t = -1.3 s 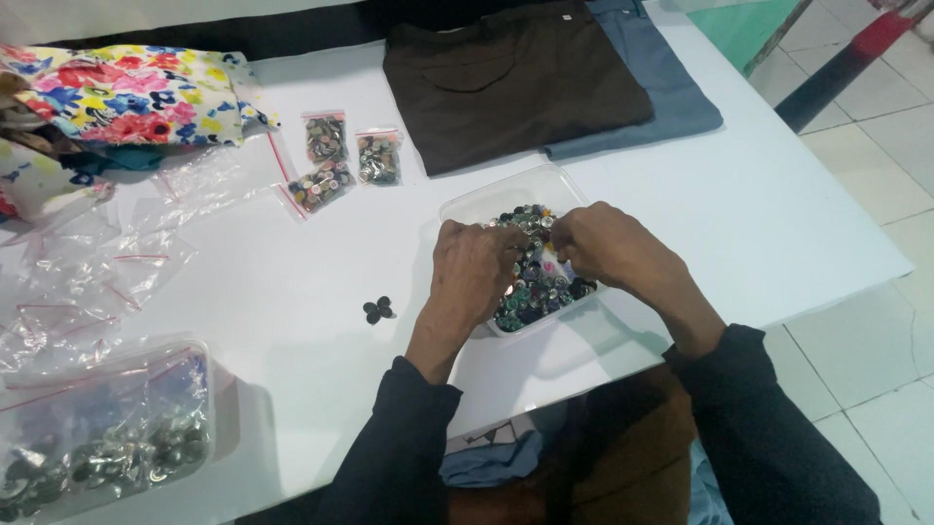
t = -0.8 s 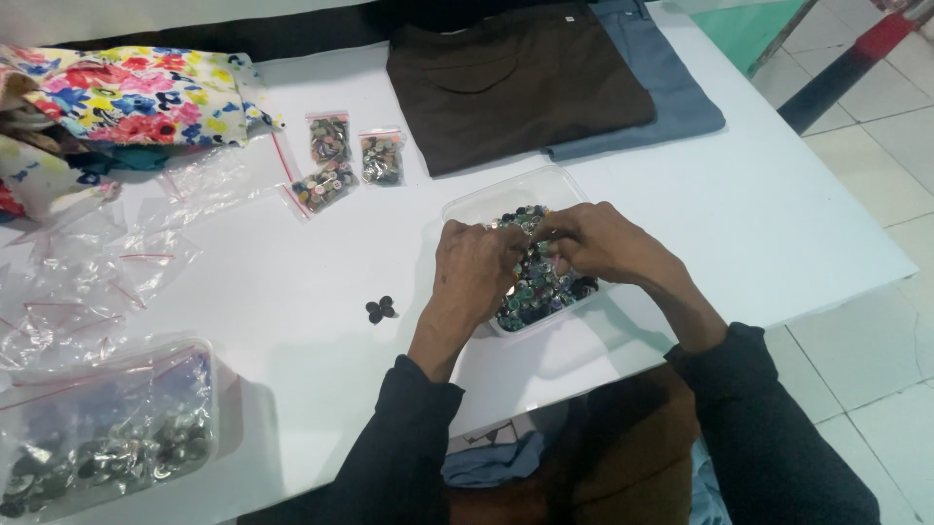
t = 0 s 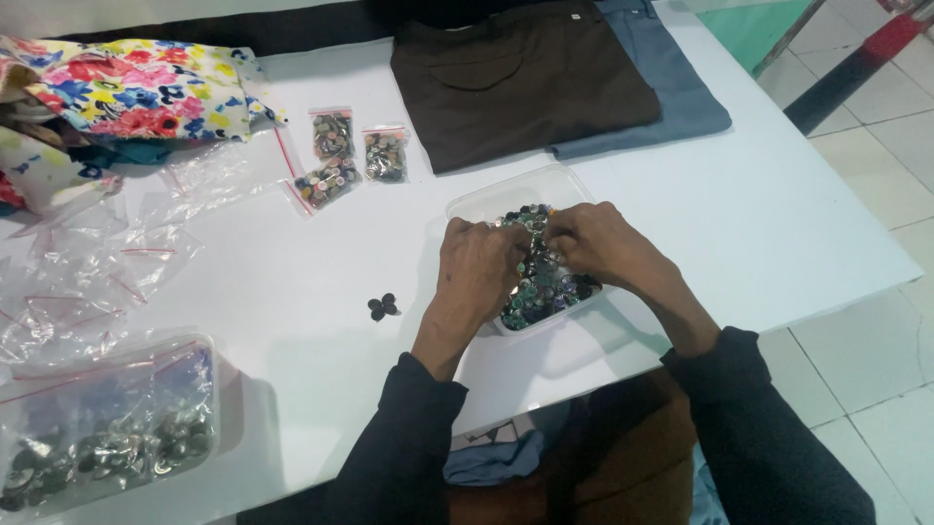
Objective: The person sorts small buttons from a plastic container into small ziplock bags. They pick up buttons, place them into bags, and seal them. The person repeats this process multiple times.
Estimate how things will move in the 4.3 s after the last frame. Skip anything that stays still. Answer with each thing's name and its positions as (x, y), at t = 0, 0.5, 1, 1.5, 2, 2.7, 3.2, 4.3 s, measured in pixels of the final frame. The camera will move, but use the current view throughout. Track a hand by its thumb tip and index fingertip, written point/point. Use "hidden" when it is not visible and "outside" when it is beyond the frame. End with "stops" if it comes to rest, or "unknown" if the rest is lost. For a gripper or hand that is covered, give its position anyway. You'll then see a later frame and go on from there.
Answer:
left hand: (514, 254)/(521, 250) (517, 255)/(522, 252) (515, 255)/(523, 250) (513, 257)/(523, 246) (524, 238)/(534, 234) (369, 343)/(376, 334) (370, 349)/(359, 326) (499, 321)/(527, 260)
right hand: (551, 243)/(549, 243) (557, 236)/(549, 231) (559, 231)/(543, 222) (552, 221)/(541, 221) (542, 220)/(533, 218) (396, 340)/(391, 335) (386, 344)/(390, 311) (557, 263)/(539, 258)

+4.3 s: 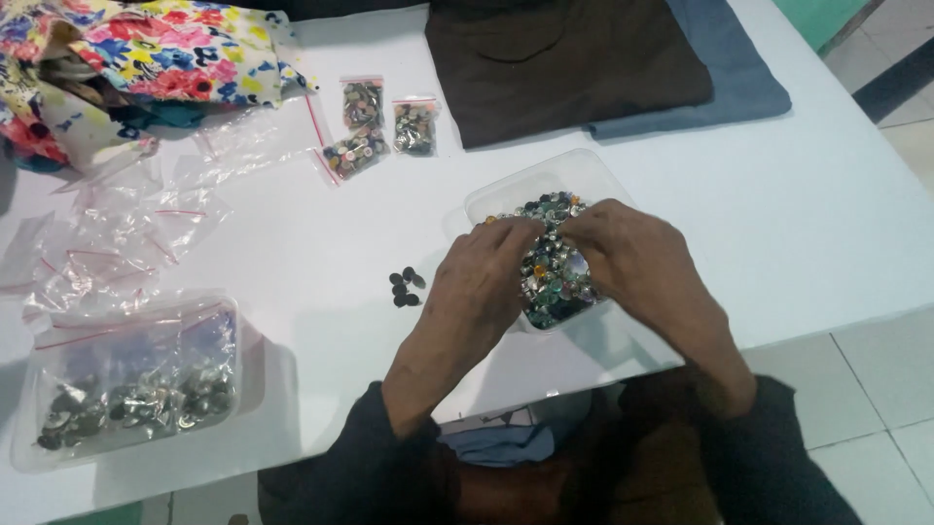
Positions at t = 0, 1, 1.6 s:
left hand: (515, 289)/(546, 229) (556, 221)/(565, 209) (550, 210)/(565, 202)
right hand: (576, 234)/(559, 229) (578, 215)/(562, 208) (571, 226)/(556, 211)

